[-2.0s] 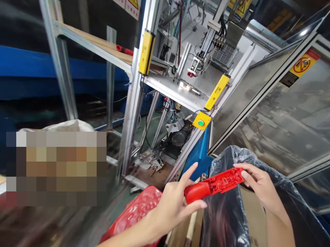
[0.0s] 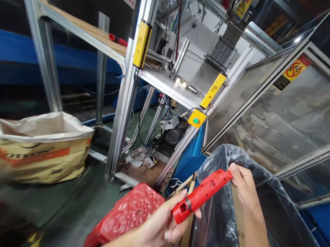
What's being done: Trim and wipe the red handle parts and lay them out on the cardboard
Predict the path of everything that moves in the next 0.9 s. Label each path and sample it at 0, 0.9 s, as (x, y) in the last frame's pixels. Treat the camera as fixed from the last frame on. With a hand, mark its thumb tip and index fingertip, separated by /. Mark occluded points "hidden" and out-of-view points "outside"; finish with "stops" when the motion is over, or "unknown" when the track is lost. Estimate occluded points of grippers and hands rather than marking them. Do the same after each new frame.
plain red handle shell: (202, 196) (157, 144)
left hand: (189, 190)/(197, 222) (149, 150)/(162, 153)
right hand: (230, 164)/(235, 180) (168, 162)/(171, 160)

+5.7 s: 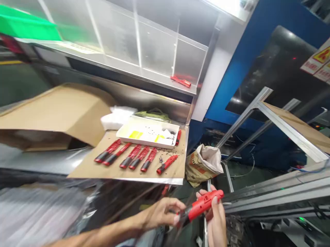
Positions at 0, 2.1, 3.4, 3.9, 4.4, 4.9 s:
red handle with black grip: (200, 207) (133, 140) (147, 148) (158, 129) (147, 127) (149, 130)
right hand: (216, 197)/(212, 185) (147, 140)/(146, 144) (159, 142)/(158, 143) (166, 131)/(166, 132) (155, 136)/(157, 135) (154, 136)/(155, 138)

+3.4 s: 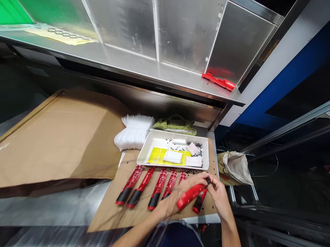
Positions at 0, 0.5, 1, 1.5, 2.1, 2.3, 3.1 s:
red handle with black grip: (193, 193) (197, 155) (190, 163) (194, 169) (175, 169) (181, 174) (195, 185)
metal nail clipper: (195, 189) (195, 189) (195, 189) (195, 189) (199, 184) (201, 182) (204, 213)
left hand: (202, 192)/(209, 184) (206, 160)/(208, 153) (192, 168)/(199, 151) (191, 170)/(201, 159) (175, 163)/(185, 161) (180, 166)/(190, 167) (194, 180)/(203, 172)
right hand: (205, 180)/(201, 178) (204, 155)/(203, 154) (207, 182)/(208, 176) (209, 187)/(210, 187) (194, 187)/(193, 189) (202, 181)/(202, 184) (206, 223)/(209, 218)

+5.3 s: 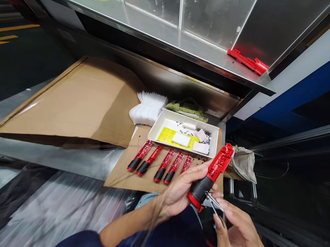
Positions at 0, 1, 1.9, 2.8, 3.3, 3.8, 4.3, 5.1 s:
red handle with black grip: (211, 176) (213, 177) (212, 176) (214, 178) (213, 177) (209, 169) (200, 153) (203, 153)
metal nail clipper: (215, 204) (217, 206) (228, 212) (216, 207) (214, 204) (248, 193) hidden hidden
left hand: (212, 171)/(220, 162) (215, 170)/(222, 163) (211, 168)/(219, 163) (215, 171)/(220, 164) (213, 170)/(219, 163) (206, 161)/(215, 165) (196, 153)/(202, 145) (200, 151)/(206, 146)
right hand: (216, 210)/(220, 214) (218, 213)/(221, 216) (229, 216)/(234, 226) (223, 215)/(225, 221) (218, 211)/(221, 213) (251, 201)/(257, 193) (204, 168)/(202, 163) (252, 182)/(239, 196)

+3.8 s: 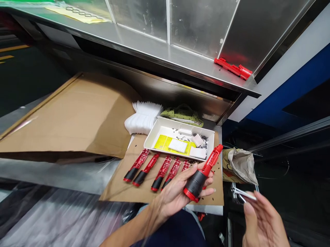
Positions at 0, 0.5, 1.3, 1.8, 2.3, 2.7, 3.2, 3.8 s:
red handle with black grip: (203, 174) (194, 158) (196, 158) (163, 164) (155, 154) (157, 154) (173, 160) (186, 171)
metal nail clipper: (243, 195) hidden hidden (198, 167) (198, 167) (198, 167) (198, 167) hidden
white wiping sponge: (197, 153) (197, 153) (197, 153) (197, 153) (197, 153) (192, 151) (203, 157) (204, 158)
left hand: (199, 165)/(209, 168) (190, 158)/(196, 150) (192, 156)/(199, 150) (164, 165)/(168, 156) (154, 155)/(158, 150) (155, 158)/(160, 153) (172, 164)/(180, 159) (182, 161)/(187, 180)
right hand: (245, 202)/(251, 194) (201, 172)/(199, 168) (244, 182)/(234, 198) (205, 148)/(204, 145) (194, 143)/(196, 139) (196, 156)/(191, 149) (210, 150)/(203, 144) (203, 168)/(201, 154)

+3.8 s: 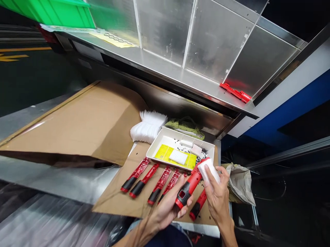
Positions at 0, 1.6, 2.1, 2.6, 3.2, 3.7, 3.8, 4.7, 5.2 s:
red handle with black grip: (191, 184) (196, 195) (195, 196) (197, 198) (199, 197) (197, 192) (197, 195) (195, 196) (196, 200)
white wiping sponge: (209, 172) (204, 196) (210, 194) (216, 185) (221, 187) (208, 189) (226, 179) (221, 185) (222, 177)
left hand: (188, 173)/(191, 193) (191, 186)/(196, 186) (190, 187)/(195, 188) (198, 194)/(201, 192) (197, 191)/(203, 194) (194, 188)/(188, 205) (194, 187)/(186, 208) (194, 183)/(201, 186) (193, 187)/(197, 186)
right hand: (207, 182)/(206, 168) (216, 201)/(211, 188) (217, 202)/(213, 190) (219, 198)/(214, 185) (229, 196)/(229, 181) (212, 203)/(210, 189) (218, 199)/(217, 185) (221, 195)/(219, 182) (224, 191)/(217, 178)

